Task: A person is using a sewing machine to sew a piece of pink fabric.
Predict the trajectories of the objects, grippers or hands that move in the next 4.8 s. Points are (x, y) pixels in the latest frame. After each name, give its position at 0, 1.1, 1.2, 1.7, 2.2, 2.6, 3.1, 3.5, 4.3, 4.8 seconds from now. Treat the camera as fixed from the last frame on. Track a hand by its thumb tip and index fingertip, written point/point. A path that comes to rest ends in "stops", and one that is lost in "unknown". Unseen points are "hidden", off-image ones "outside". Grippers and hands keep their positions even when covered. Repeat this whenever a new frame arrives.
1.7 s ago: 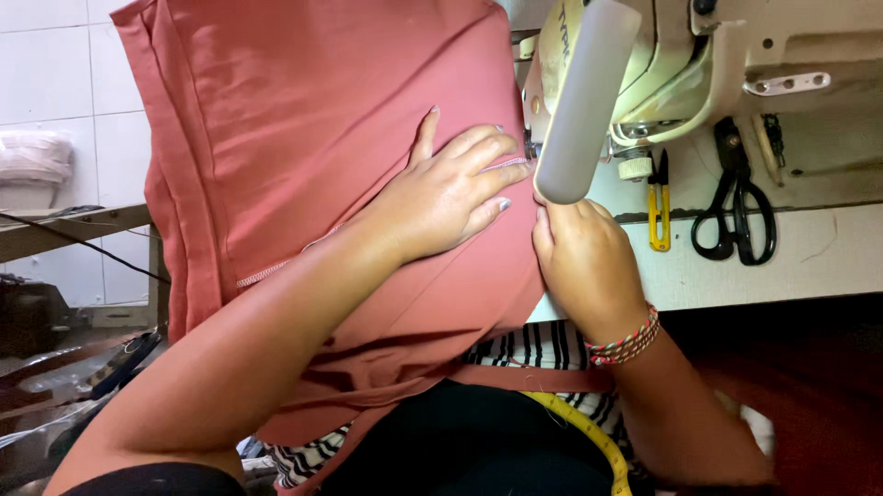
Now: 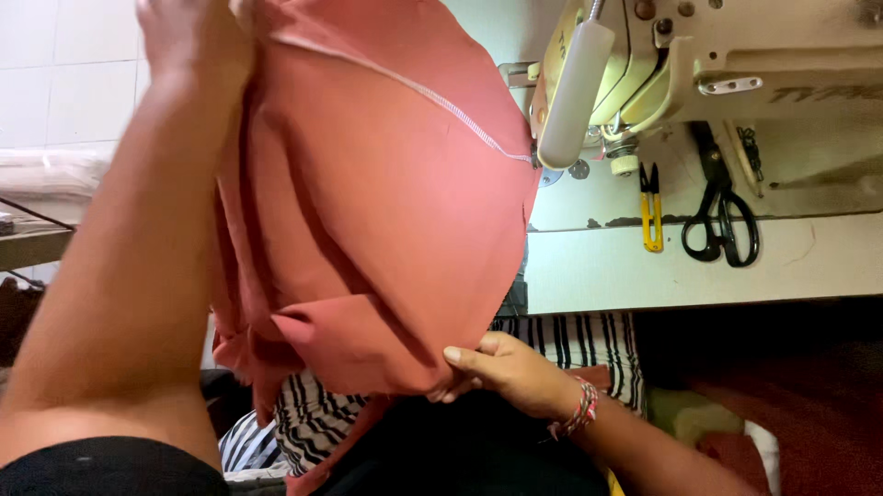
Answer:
pink fabric garment: (379, 200) (358, 205) (359, 206) (359, 205) (363, 210) (360, 210) (355, 205) (353, 199) (349, 190) (347, 184)
right hand: (448, 354)/(430, 380) (536, 210)/(521, 214) (537, 217)/(525, 224) (525, 256)/(513, 257) (530, 277)/(540, 280) (538, 237)/(541, 227) (542, 223)/(544, 218) (536, 207)/(536, 204) (547, 218)/(541, 210) (543, 227)/(530, 217)

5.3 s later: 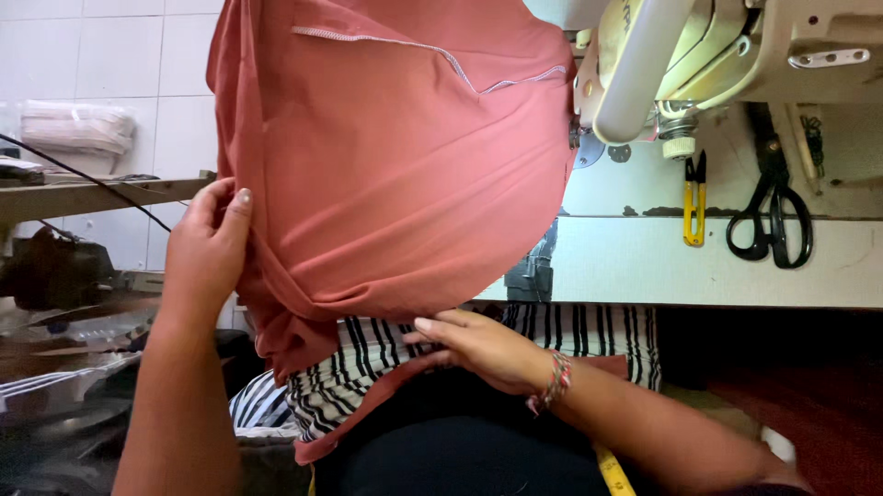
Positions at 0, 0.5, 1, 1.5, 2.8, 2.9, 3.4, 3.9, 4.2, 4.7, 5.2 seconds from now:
pink fabric garment: (386, 168) (378, 220) (379, 193) (384, 190) (381, 191) (380, 191) (377, 183) (379, 181) (379, 176) (375, 166) (375, 168)
left hand: (241, 195)/(238, 182) (151, 171)/(151, 160) (456, 258)/(466, 223) (513, 321)/(538, 273) (512, 338)/(546, 279) (514, 333)/(546, 279) (546, 290)/(551, 283) (535, 302)/(548, 285) (541, 284)/(552, 268) (549, 242)/(556, 228) (547, 240)/(558, 220)
right hand: (422, 323)/(402, 315) (600, 380)/(565, 373) (465, 384)/(478, 410) (549, 316)/(552, 319) (560, 247)/(568, 242) (563, 227)/(570, 217) (574, 190)/(582, 184) (581, 224)/(571, 202) (579, 204)/(570, 180) (594, 209)/(578, 189) (493, 337)/(493, 338)

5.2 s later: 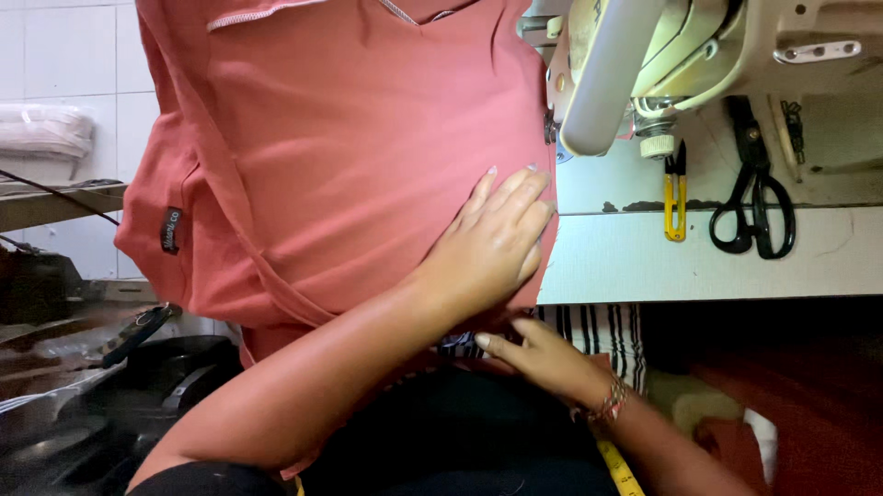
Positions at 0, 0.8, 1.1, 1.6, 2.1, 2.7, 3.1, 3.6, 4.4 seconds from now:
pink fabric garment: (345, 168) (347, 181) (349, 184) (351, 188) (354, 185) (349, 186) (348, 184) (353, 173) (352, 172)
left hand: (531, 237)/(542, 215) (498, 338)/(526, 305) (511, 329)/(527, 310) (517, 337)/(521, 287) (524, 344)/(537, 284) (537, 302)/(540, 297) (529, 310)/(538, 294) (534, 278)/(542, 261) (531, 225)/(552, 193)
right hand: (480, 338)/(480, 337) (524, 359)/(527, 352) (547, 238)/(518, 226) (541, 267)/(539, 267) (545, 269)/(559, 269) (560, 189)/(572, 188) (567, 221)/(555, 204) (570, 219)/(555, 197) (460, 330)/(469, 350)

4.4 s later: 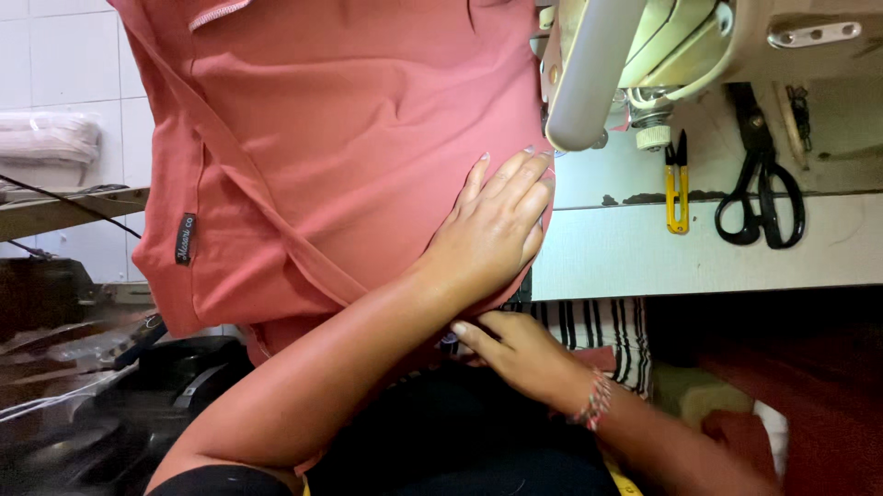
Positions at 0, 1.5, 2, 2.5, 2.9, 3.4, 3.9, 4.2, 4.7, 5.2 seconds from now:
pink fabric garment: (345, 172) (354, 192) (354, 191) (356, 192) (357, 191) stops
left hand: (527, 222)/(547, 188) (513, 324)/(529, 286) (511, 343)/(525, 280) (522, 347)/(538, 293) (509, 346)/(532, 279) (529, 299)/(526, 297) (519, 298)/(529, 289) (515, 300)/(527, 290) (517, 302)/(529, 288) (520, 296)/(531, 282)
right hand: (458, 329)/(467, 348) (515, 359)/(522, 357) (550, 236)/(533, 237) (545, 256)/(557, 256) (543, 238)/(549, 229) (555, 191)/(567, 193) (547, 175)/(562, 166) (597, 172)/(605, 168) (552, 191)/(561, 190) (564, 213)/(552, 193)

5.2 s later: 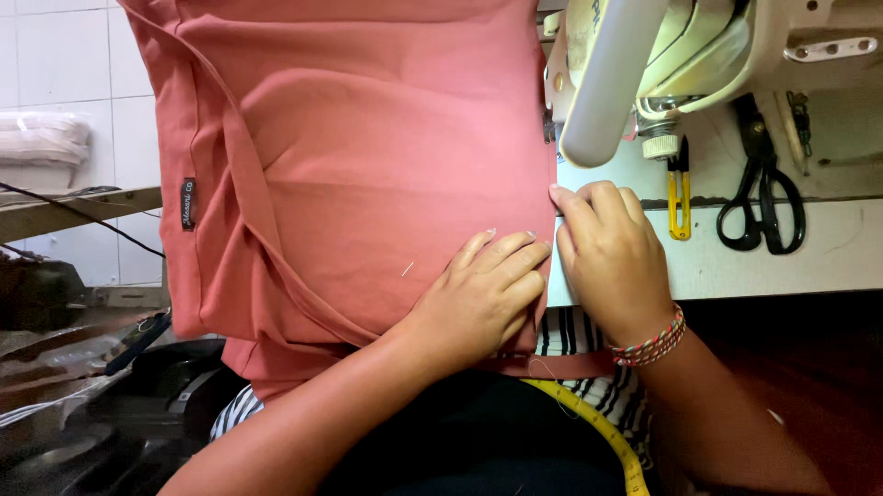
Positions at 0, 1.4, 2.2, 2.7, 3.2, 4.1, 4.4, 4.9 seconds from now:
left hand: (524, 300)/(535, 285) (446, 236)/(435, 183) (378, 154)/(390, 105) (504, 329)/(530, 289) (507, 345)/(526, 298) (504, 347)/(521, 294) (516, 352)/(534, 296) (512, 341)/(535, 291)
right hand: (569, 216)/(556, 196) (550, 353)/(516, 347) (477, 369)/(484, 396) (494, 381)/(503, 380) (555, 218)/(526, 209) (539, 273)/(533, 270) (544, 271)/(560, 274) (555, 214)/(568, 196)

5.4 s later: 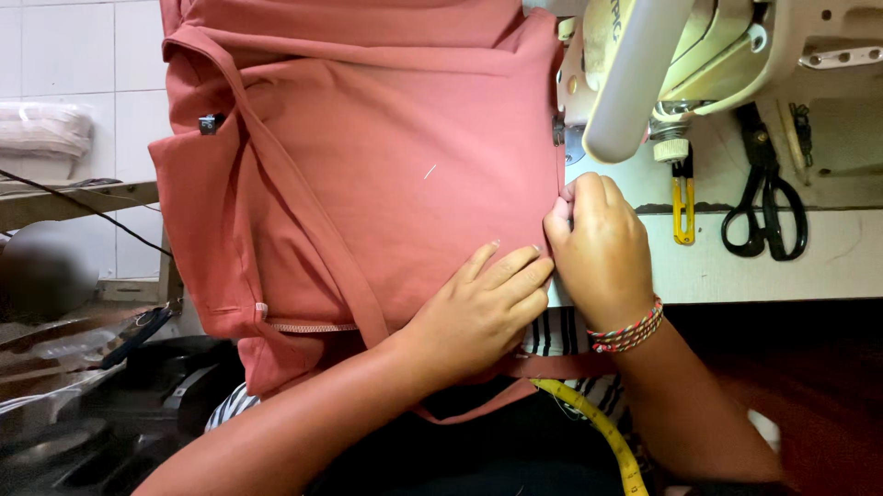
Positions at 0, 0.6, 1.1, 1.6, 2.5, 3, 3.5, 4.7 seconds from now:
left hand: (534, 313)/(543, 295) (537, 292)/(544, 273) (534, 283)/(548, 258) (534, 240)/(545, 218) (557, 320)/(562, 279) (542, 339)/(560, 300) (542, 346)/(552, 287) (540, 315)/(544, 305)
right hand: (564, 200)/(572, 198) (559, 181)/(567, 181) (576, 222)/(560, 206) (573, 184)/(560, 165) (525, 366)/(522, 373) (571, 227)/(539, 222) (570, 251)/(556, 253) (566, 193)/(580, 183)

